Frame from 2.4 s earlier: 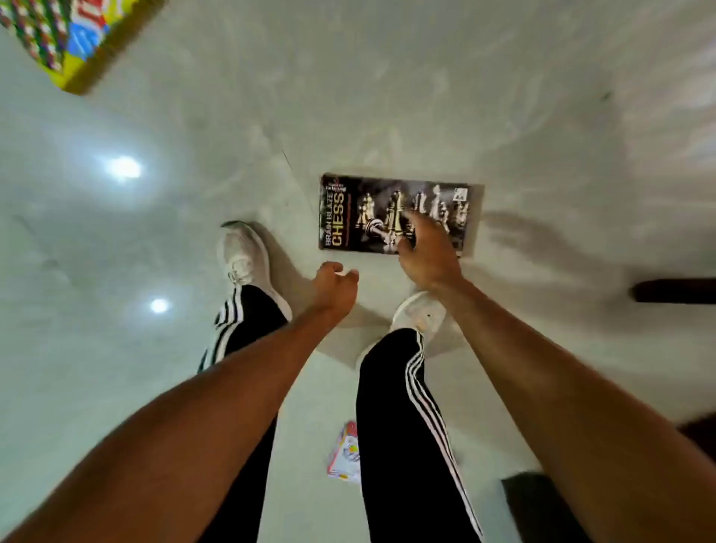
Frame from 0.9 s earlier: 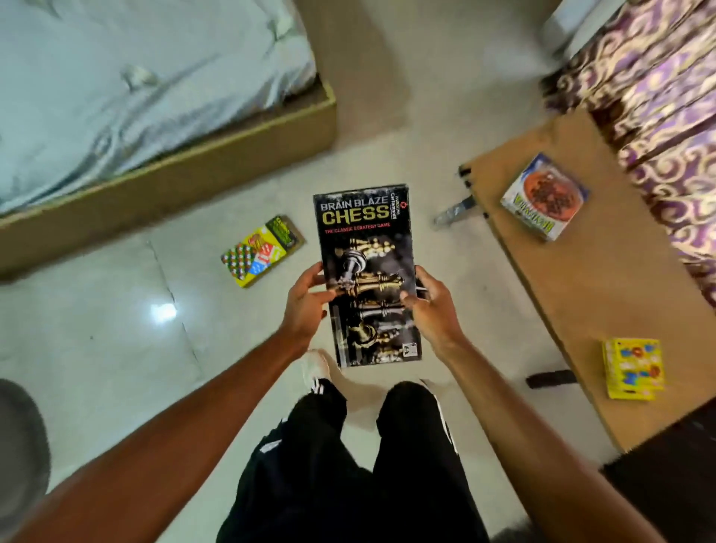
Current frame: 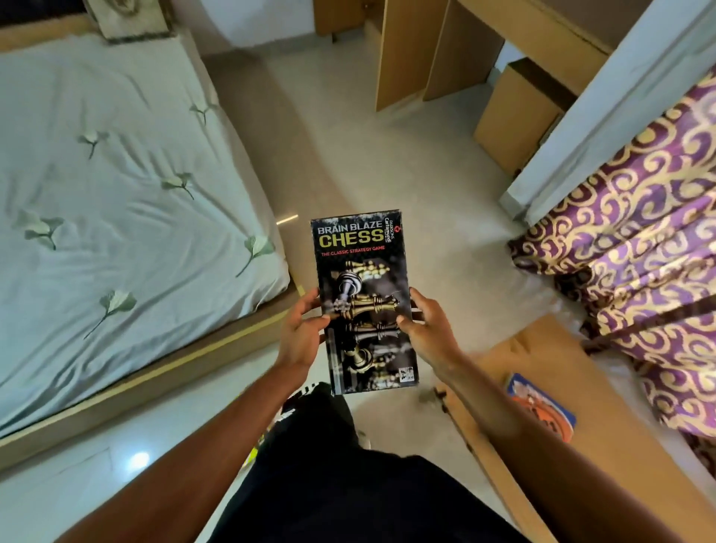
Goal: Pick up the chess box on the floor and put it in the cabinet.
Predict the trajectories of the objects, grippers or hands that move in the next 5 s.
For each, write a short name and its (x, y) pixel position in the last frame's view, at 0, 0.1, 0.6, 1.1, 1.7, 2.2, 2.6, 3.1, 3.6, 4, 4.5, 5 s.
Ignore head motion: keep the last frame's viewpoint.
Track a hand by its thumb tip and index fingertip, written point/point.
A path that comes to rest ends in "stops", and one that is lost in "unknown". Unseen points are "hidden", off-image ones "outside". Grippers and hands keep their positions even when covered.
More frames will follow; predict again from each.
black chess box: (365, 302) (366, 266) (377, 127) (341, 38) outside outside outside outside outside outside stops
left hand: (326, 323)/(322, 291) (331, 276)/(330, 247) (347, 99)/(349, 82) outside outside outside outside outside outside outside outside outside
right hand: (399, 317)/(409, 289) (402, 270)/(410, 245) (403, 95)/(408, 81) outside outside outside outside outside outside outside outside outside

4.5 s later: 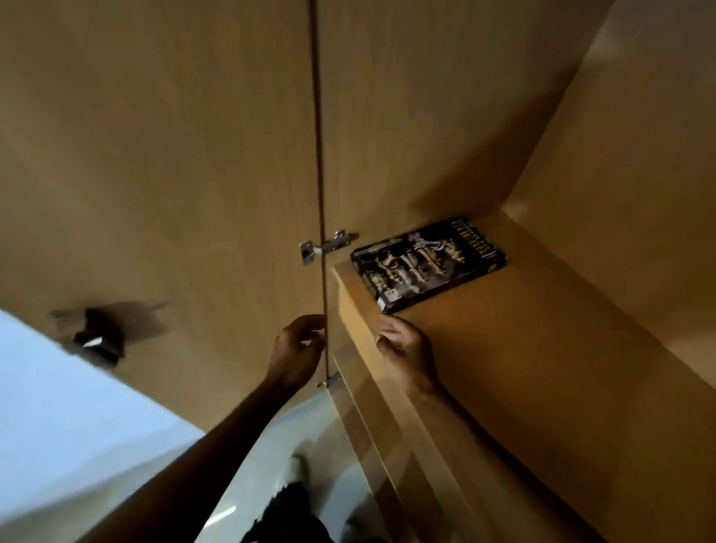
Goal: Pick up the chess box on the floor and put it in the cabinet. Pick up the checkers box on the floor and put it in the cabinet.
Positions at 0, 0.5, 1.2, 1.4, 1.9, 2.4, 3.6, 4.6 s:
left hand: (320, 336)/(326, 318) outside unknown
right hand: (379, 339)/(378, 317) (172, 520)/(163, 514) unknown

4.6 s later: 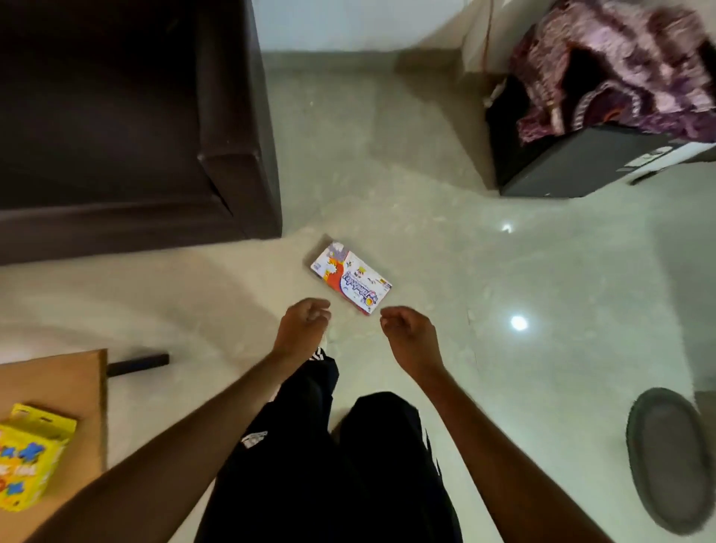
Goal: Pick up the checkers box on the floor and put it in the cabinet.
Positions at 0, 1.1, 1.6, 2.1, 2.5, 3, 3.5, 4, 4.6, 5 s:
white Tambola game box: (351, 278) (348, 266) (363, 296) outside outside outside hidden hidden hidden hidden
left hand: (323, 323)/(331, 313) (350, 282)/(342, 271) (373, 327)/(341, 314) outside outside outside unknown
right hand: (387, 324)/(381, 318) (361, 268)/(362, 258) (396, 284)/(378, 262) outside/(328, 537) outside outside outside unknown

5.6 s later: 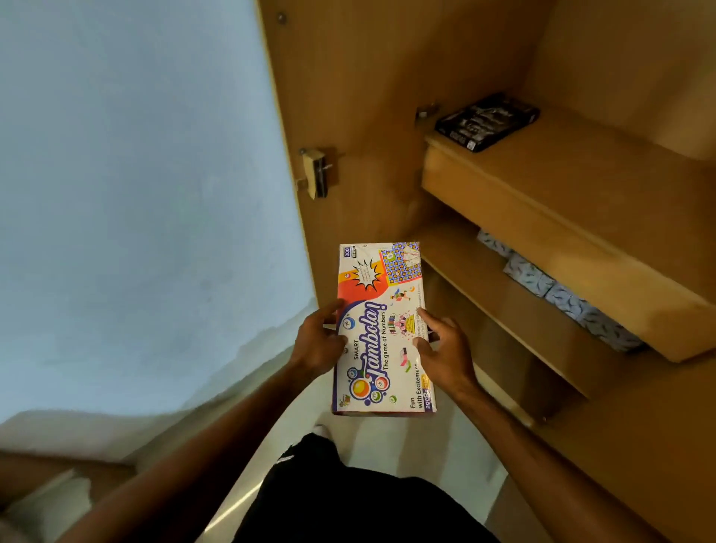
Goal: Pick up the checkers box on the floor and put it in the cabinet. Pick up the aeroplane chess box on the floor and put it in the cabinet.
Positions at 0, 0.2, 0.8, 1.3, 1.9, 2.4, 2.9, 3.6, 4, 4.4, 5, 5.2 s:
white Tambola game box: (383, 326) (409, 253) (503, 134) (509, 106) (510, 87) (508, 85) (509, 85) hidden hidden hidden hidden hidden
left hand: (342, 337)/(342, 302) (373, 259)/(378, 232) (467, 138)/(482, 122) (490, 130)/(491, 105) (467, 119)/(471, 111) (445, 136)/(467, 105) (453, 144)/(454, 134) (333, 327)/(324, 316) outside outside unknown
right hand: (417, 339)/(421, 310) (435, 276)/(443, 252) (523, 153)/(528, 141) (525, 122)/(529, 116) (497, 130)/(501, 120) (487, 129)/(488, 120) (493, 139)/(493, 129) (359, 287)/(347, 287) (223, 531)/(203, 535) outside unknown

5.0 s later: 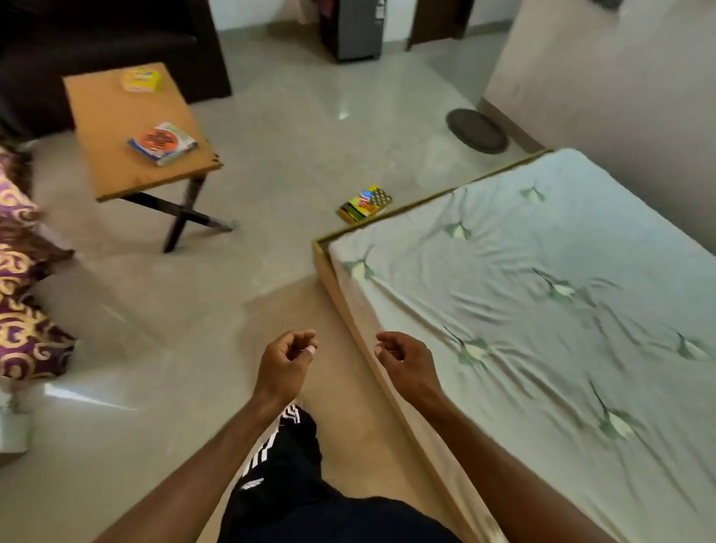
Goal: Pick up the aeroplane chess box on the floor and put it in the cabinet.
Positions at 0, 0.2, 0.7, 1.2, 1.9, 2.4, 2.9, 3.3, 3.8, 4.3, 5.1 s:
yellow Ludo and Snakes & Ladders box: (364, 205) (364, 205) (364, 205) (364, 205) (364, 205) (366, 203) (364, 197) (362, 199) (373, 192) (392, 119) (291, 114)
left hand: (312, 350)/(316, 337) (260, 266)/(263, 252) (245, 133)/(248, 125) (282, 61)/(287, 54) (362, 109)/(366, 111) (362, 184)/(373, 188) (352, 179)/(355, 184) (361, 182)/(361, 185) (368, 175)/(376, 177) (385, 94)/(395, 98) (305, 78)/(304, 90)
right hand: (378, 349)/(377, 337) (317, 257)/(318, 251) (284, 131)/(286, 130) (313, 73)/(315, 71) (361, 125)/(367, 131) (347, 192)/(354, 202) (363, 198)/(374, 203) (358, 193)/(368, 201) (367, 186)/(372, 189) (382, 105)/(392, 105) (273, 89)/(275, 87)

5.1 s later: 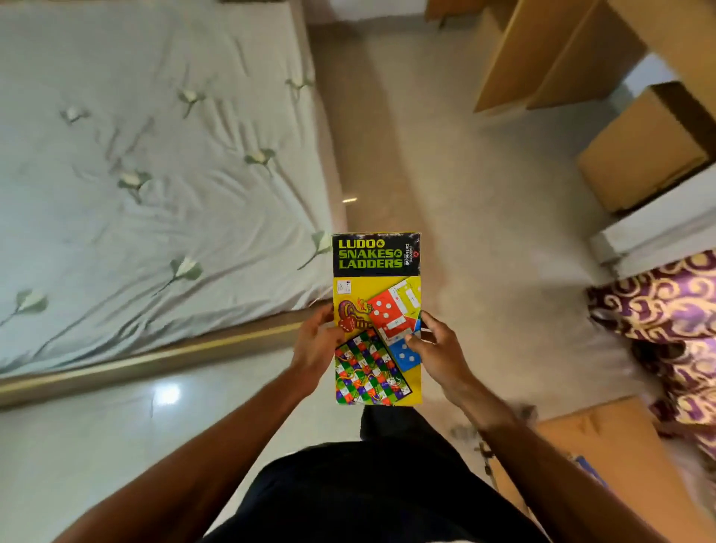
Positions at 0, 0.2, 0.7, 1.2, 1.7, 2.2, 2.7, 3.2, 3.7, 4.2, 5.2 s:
yellow Ludo and Snakes & Ladders box: (377, 319) (442, 253) (493, 105) outside outside outside outside outside outside outside outside
left hand: (343, 338)/(352, 311) (403, 273)/(413, 250) (461, 116)/(459, 108) outside outside outside outside outside outside outside outside
right hand: (405, 333)/(403, 317) (464, 275)/(465, 258) (512, 129)/(510, 120) (514, 5)/outside outside outside outside outside outside outside outside

